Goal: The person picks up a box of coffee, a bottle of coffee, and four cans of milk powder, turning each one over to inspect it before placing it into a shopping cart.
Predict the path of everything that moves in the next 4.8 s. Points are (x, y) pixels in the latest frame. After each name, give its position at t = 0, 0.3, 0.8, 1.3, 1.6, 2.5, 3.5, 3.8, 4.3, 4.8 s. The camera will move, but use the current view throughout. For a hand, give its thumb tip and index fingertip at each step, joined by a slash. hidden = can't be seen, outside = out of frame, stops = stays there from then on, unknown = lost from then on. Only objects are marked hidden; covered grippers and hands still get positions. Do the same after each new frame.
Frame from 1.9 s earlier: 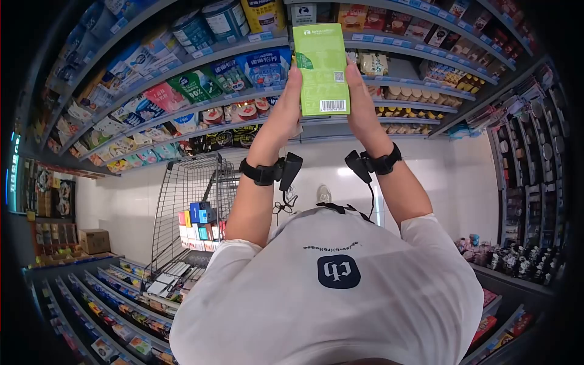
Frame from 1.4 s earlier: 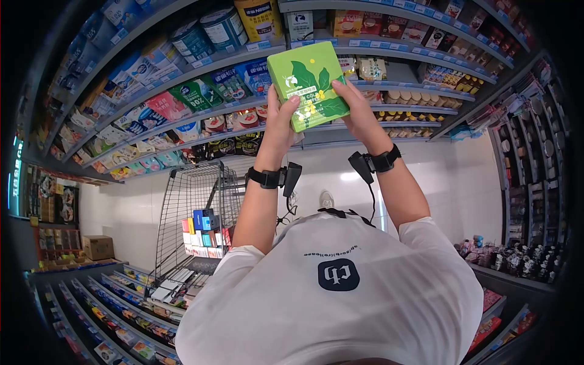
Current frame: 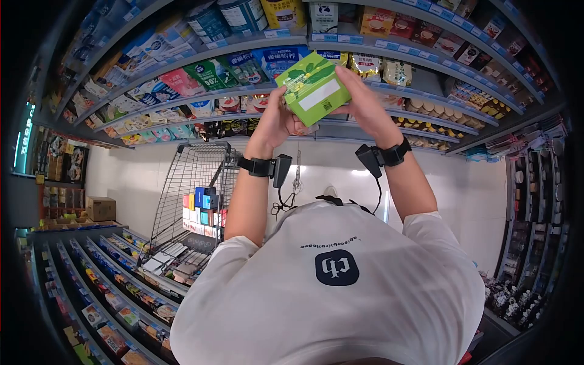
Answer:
green coffee box: (312, 88) (292, 65) (249, 101) (201, 121) (191, 125) (180, 194) (218, 199) stops
left hand: (282, 83)/(308, 92) (285, 83)/(293, 73) (257, 117)/(225, 89) (209, 136)/(174, 114) (191, 155)/(181, 147) (189, 203)/(172, 199) (217, 209)/(221, 212) (207, 213)/(213, 211) (201, 229)/(199, 230) (220, 238)/(218, 241)
right hand: (341, 69)/(328, 74) (302, 80)/(340, 36) (263, 112)/(238, 70) (217, 132)/(195, 91) (198, 104)/(200, 105) (186, 192)/(172, 182) (219, 192)/(211, 191) (220, 194)/(210, 191) (207, 186)/(207, 182) (296, 166)/(297, 163)

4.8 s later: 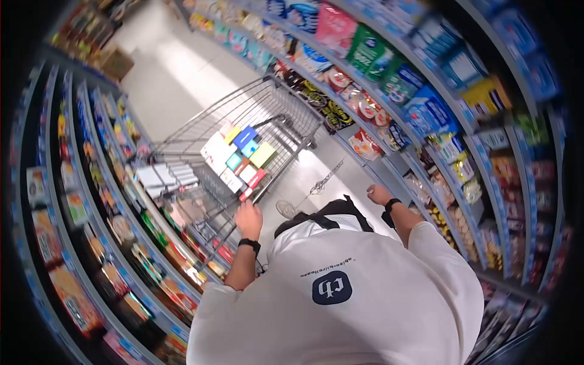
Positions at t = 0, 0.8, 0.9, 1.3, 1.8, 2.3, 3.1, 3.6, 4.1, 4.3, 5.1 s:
pale blue Luckin coffee pack: (494, 140) (494, 140) (494, 140) (494, 140) (495, 139) (495, 152) (508, 201) (480, 234) (437, 249) (437, 253) (432, 251)
left hand: (256, 205)/(250, 206) (326, 201)/(322, 188) (355, 193)/(352, 186) (474, 155)/(470, 151) (499, 142)/(499, 125) (488, 153)/(499, 141) (504, 205)/(501, 197) (476, 239)/(470, 234) (426, 252)/(425, 246) (425, 256)/(426, 249) (421, 262)/(427, 224)
right hand: (368, 194)/(368, 192) (416, 237)/(415, 232) (434, 224)/(434, 219) (490, 184)/(491, 177) (494, 141)/(502, 135) (491, 159)/(506, 152) (512, 221)/(510, 203) (483, 249)/(478, 231) (446, 267)/(438, 248) (443, 270)/(435, 253) (433, 273)/(442, 253)

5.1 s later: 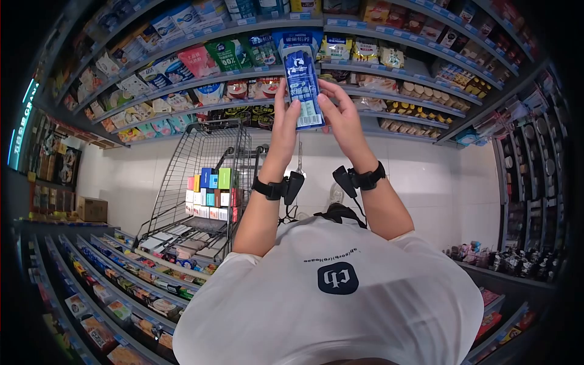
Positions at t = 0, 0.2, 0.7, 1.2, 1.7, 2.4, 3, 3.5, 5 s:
pale blue Luckin coffee pack: (302, 89) (303, 88) (309, 88) (308, 90) (305, 91) (317, 92) (323, 77) (304, 52) (196, 102)
left hand: (294, 100)/(287, 83) (291, 100)/(284, 83) (298, 98)/(292, 83) (288, 97)/(290, 82) (290, 98)/(290, 80) (302, 104)/(299, 79) (307, 84)/(294, 65) (291, 60)/(278, 49) (187, 109)/(183, 110)
right hand: (321, 97)/(318, 83) (320, 96)/(316, 83) (326, 95)/(323, 83) (325, 97)/(323, 84) (322, 99)/(319, 85) (333, 105)/(324, 92) (334, 85)/(335, 71) (325, 53)/(318, 45) (207, 98)/(202, 92)

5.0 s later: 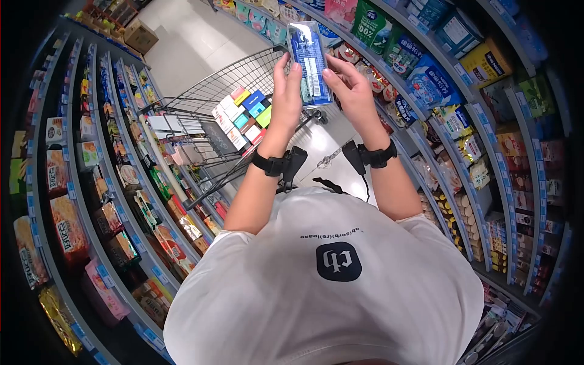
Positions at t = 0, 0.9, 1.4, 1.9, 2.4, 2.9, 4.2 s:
pale blue Luckin coffee pack: (309, 65) (257, 50) (263, 60) (242, 53) (226, 48) (228, 47) (245, 57)
left hand: (293, 63)/(288, 53) (222, 49)/(237, 45) (232, 63)/(246, 67) (210, 45)/(221, 44) (222, 50)/(195, 30) (202, 58)/(193, 35) (238, 75)/(224, 68)
right hand: (324, 72)/(324, 57) (253, 48)/(253, 43) (250, 43)/(248, 50) (232, 41)/(219, 49) (230, 32)/(219, 38) (222, 28)/(203, 35) (243, 55)/(239, 40)

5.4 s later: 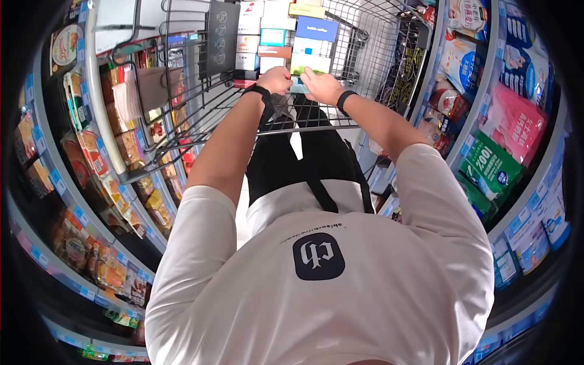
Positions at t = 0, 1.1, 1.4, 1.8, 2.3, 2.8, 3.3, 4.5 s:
pale blue Luckin coffee pack: (300, 87) (324, 18) stops
wire shopping cart: (260, 64) (272, 46) (290, 1) outside hidden hidden outside outside
left hand: (294, 83)/(291, 79) (255, 115)/(249, 121) (261, 85)/(256, 91) (266, 40)/(258, 43) (270, 21)/(258, 29) (271, 23)/(261, 18) (247, 112)/(247, 108) (396, 158)/(393, 151)
right hand: (308, 95)/(306, 80) (353, 105)/(354, 108) (365, 78)/(366, 83) (372, 45)/(374, 48) (374, 153)/(372, 150) (294, 212)/(289, 209) (295, 235)/(290, 231) (327, 253)/(329, 248)

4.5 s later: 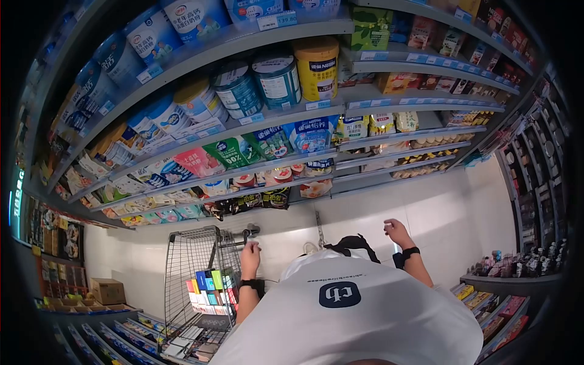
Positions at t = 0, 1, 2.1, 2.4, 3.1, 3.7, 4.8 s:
yellow Nestle milk powder can: (318, 71) (319, 72) (328, 78) (323, 80) (323, 77) (324, 115) (379, 177)
left hand: (256, 244)/(257, 244) (333, 60)/(320, 41) (334, 106)/(305, 70) (326, 101)/(310, 76) (324, 109)/(298, 73) (315, 135)/(289, 110) (354, 207)/(367, 187)
right hand: (387, 226)/(384, 223) (321, 83)/(337, 60) (324, 97)/(335, 72) (332, 98)/(338, 73) (332, 112)/(342, 72) (345, 119)/(339, 107) (427, 192)/(403, 170)

